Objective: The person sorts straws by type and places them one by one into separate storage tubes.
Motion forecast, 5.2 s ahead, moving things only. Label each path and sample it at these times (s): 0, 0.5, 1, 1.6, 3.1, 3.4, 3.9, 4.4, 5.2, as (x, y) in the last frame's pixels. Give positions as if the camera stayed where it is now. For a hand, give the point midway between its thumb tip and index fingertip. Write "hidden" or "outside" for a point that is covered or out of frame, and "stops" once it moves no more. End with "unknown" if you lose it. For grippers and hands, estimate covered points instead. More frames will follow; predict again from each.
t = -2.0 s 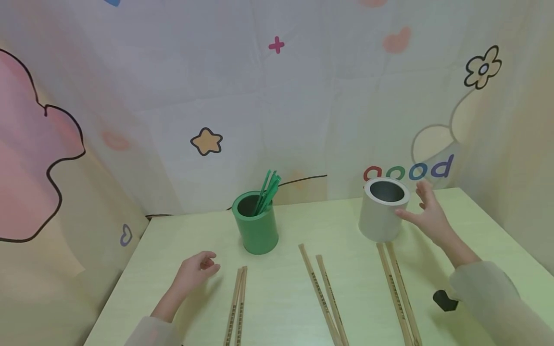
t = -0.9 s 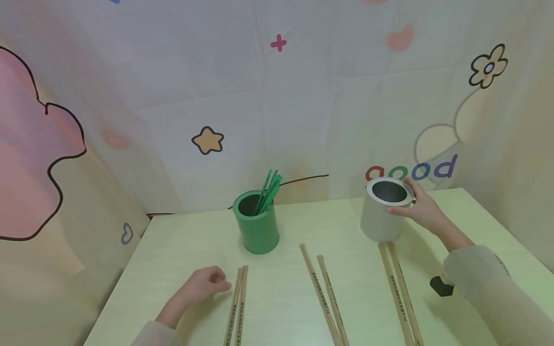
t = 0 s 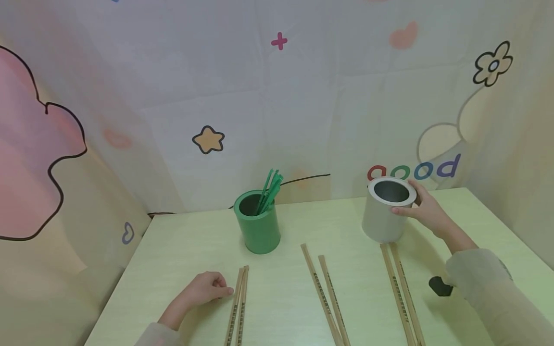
brown paper-wrapped straw: (235, 309) (235, 309) (235, 309) (235, 309) (233, 308) (232, 309) (232, 310) (240, 306) (278, 274)
left hand: (236, 282) (237, 282) (239, 282) (238, 281) (243, 282) (243, 282) (245, 283) (253, 277) (286, 230)

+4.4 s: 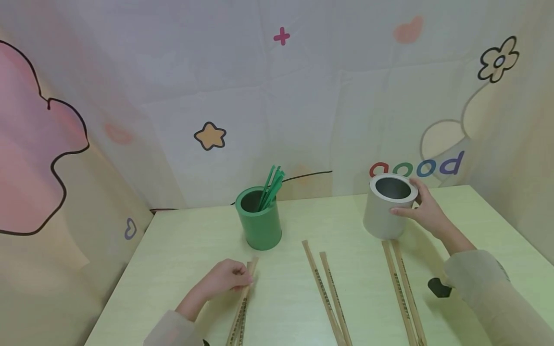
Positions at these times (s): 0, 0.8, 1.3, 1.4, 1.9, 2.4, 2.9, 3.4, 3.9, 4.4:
brown paper-wrapped straw: (241, 302) (279, 270) (304, 230) (307, 223) (325, 186) (341, 167) (365, 176) (379, 185) stops
left hand: (254, 273) (287, 227) (300, 194) (301, 189) (311, 167) (322, 157) (345, 161) (367, 173) (354, 186) (336, 203)

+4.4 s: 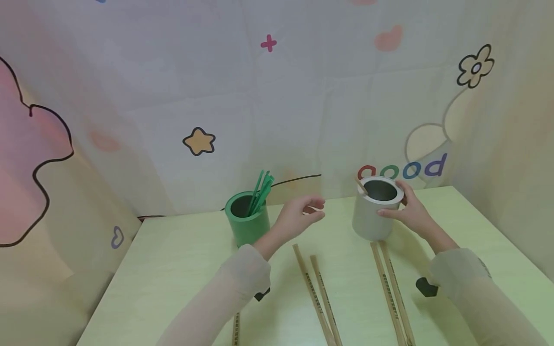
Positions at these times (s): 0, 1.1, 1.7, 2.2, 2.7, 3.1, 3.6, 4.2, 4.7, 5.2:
brown paper-wrapped straw: (236, 327) (236, 327) (236, 327) (236, 327) (234, 309) (233, 309) (234, 309) (244, 302) (261, 290) (283, 261)
left hand: (324, 205) (258, 242) (245, 265) (246, 272) (250, 274) (248, 273) (249, 276) (254, 264) (267, 247) (276, 217)

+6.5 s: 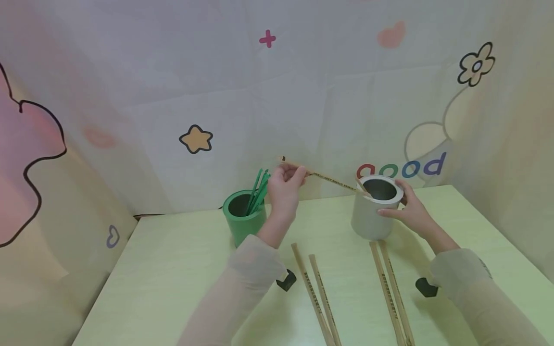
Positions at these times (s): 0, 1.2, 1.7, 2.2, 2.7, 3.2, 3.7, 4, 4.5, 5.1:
brown paper-wrapped straw: (327, 178) (360, 187) (363, 186) (363, 186) (363, 186) (363, 186) hidden hidden hidden hidden
left hand: (304, 168) (344, 178) (346, 189) (326, 196) (305, 213) (300, 232) (301, 243) (303, 247) (304, 250) (303, 251)

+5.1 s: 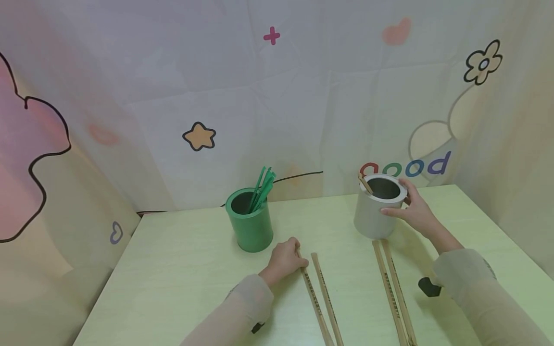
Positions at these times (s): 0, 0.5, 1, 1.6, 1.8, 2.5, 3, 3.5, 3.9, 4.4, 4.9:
brown paper-wrapped straw: (313, 295) (313, 295) (307, 295) (305, 296) (304, 296) (306, 296) (302, 297) (303, 294) (316, 276) (333, 223) (330, 182)
left hand: (305, 250) (304, 250) (304, 250) (306, 250) (305, 250) (304, 252) (303, 253) (304, 252) (310, 226) (313, 189) (312, 171)

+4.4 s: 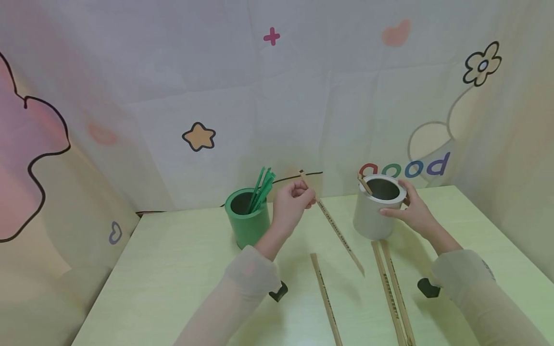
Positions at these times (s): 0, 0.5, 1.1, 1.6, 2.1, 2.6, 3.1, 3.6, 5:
brown paper-wrapped straw: (332, 224) (329, 182) (339, 178) (358, 181) (366, 185) stops
left hand: (312, 190) (312, 172) (319, 168) (341, 173) (357, 185) (341, 212) (330, 238) (325, 256) (325, 272)

